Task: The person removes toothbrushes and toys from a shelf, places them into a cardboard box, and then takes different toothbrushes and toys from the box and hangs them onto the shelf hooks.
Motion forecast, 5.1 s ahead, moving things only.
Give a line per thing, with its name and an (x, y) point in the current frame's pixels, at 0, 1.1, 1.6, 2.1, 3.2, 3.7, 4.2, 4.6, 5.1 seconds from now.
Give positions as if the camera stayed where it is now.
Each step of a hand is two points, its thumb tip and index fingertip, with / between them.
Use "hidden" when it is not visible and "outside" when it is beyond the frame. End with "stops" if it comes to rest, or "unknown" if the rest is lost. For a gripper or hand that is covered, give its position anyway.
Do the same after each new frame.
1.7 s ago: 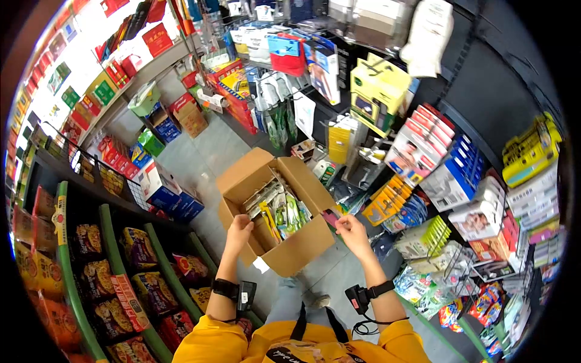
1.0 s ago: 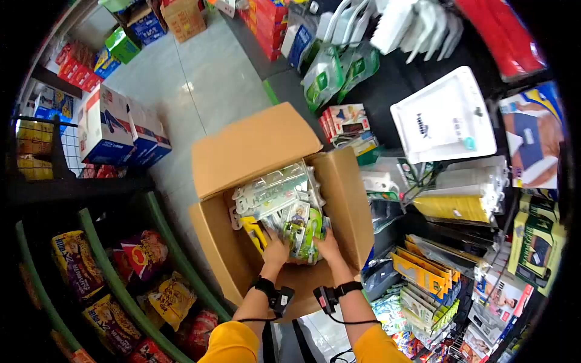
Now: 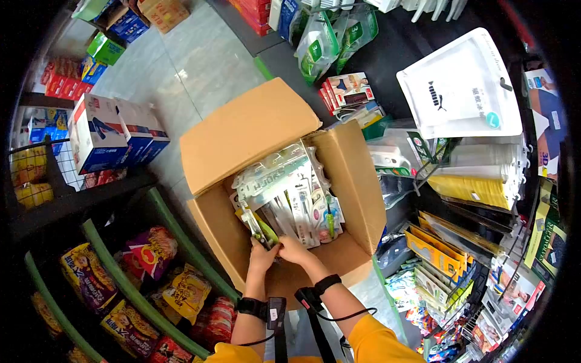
white toothbrush pack with pink brush: hidden (275, 212) (294, 236) (338, 266) hidden hidden hidden hidden hidden
white toothbrush pack with blue brush: hidden (264, 215) (286, 239) (324, 247) hidden hidden hidden hidden hidden
left hand: (281, 244)/(252, 233) (271, 229)/(265, 223) (273, 227)/(272, 222) (324, 244)/(313, 232) unknown
right hand: (279, 246)/(277, 241) (280, 218)/(289, 201) (288, 225)/(297, 219) (326, 253)/(331, 239) unknown

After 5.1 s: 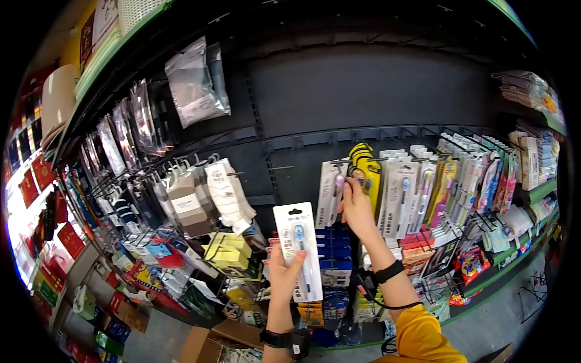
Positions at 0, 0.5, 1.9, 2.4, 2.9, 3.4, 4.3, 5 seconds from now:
white toothbrush pack with pink brush: (330, 194) (322, 192) (321, 193) (330, 177) (340, 157) (340, 157) hidden hidden
white toothbrush pack with blue brush: (299, 251) (286, 267) (286, 278) (308, 261) (343, 223) (343, 213) (315, 209) (315, 209)
left hand: (302, 249)/(294, 243) (298, 264)/(289, 250) (301, 283)/(297, 272) (312, 258)/(304, 254) (346, 220)/(337, 217) (343, 207)/(329, 197) (320, 241)/(296, 224) outside
right hand: (345, 185)/(345, 183) (328, 201)/(348, 183) (326, 201)/(349, 177) (324, 191)/(348, 164) (355, 222)/(353, 223) (353, 213)/(354, 212) (337, 241)/(340, 222) (242, 353)/(241, 350)

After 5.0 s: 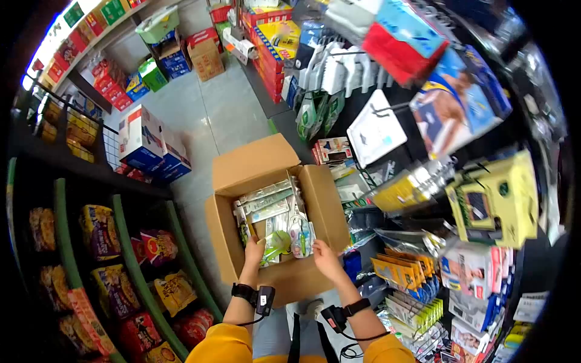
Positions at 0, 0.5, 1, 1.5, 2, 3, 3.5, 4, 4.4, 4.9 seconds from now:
white toothbrush pack with pink brush: hidden hidden (277, 214) (282, 219) (291, 229) hidden hidden hidden hidden hidden
white toothbrush pack with blue brush: hidden hidden (273, 224) (280, 233) (284, 249) outside hidden hidden hidden hidden
left hand: (264, 236)/(256, 235) (278, 229)/(265, 222) (279, 235)/(266, 226) (288, 233)/(280, 222) (297, 241)/(293, 240) outside unknown
right hand: (314, 248)/(314, 240) (289, 231)/(291, 223) (277, 227)/(292, 224) (282, 227)/(295, 227) (291, 228)/(304, 225) outside unknown

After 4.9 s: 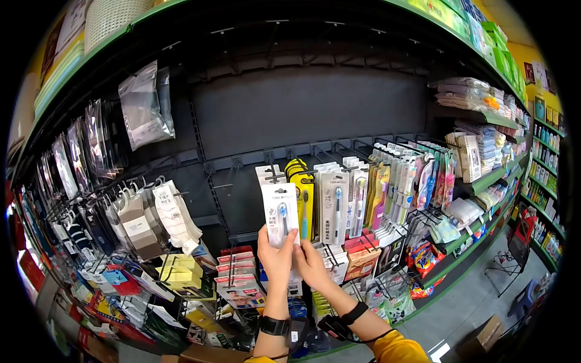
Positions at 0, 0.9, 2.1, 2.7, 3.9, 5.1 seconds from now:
white toothbrush pack with blue brush: (282, 227) (282, 219) (285, 215) stops
white twin toothbrush pack: hidden hidden hidden hidden outside (246, 360)
left hand: (291, 229)/(276, 222) (288, 242)/(266, 224) outside outside outside outside
right hand: (295, 244)/(299, 248) (293, 233)/(295, 238) (235, 353)/(246, 361) outside outside outside

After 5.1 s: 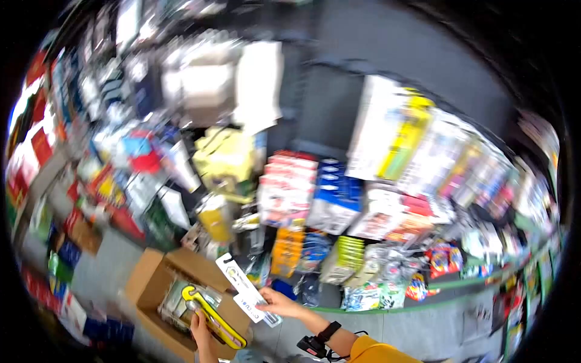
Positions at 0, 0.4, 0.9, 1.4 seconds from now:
yellow toothbrush pack: (213, 317) (327, 307) (364, 286) (380, 238)
white twin toothbrush pack: (249, 289) (358, 271) (394, 249) (441, 180)
left hand: (202, 311)/(208, 311) (321, 294)/(325, 285) (358, 272)/(363, 262) (378, 227)/(380, 221)
right hand: (255, 306)/(254, 297) (363, 294)/(364, 282) (393, 271)/(394, 259) (438, 198)/(442, 188)

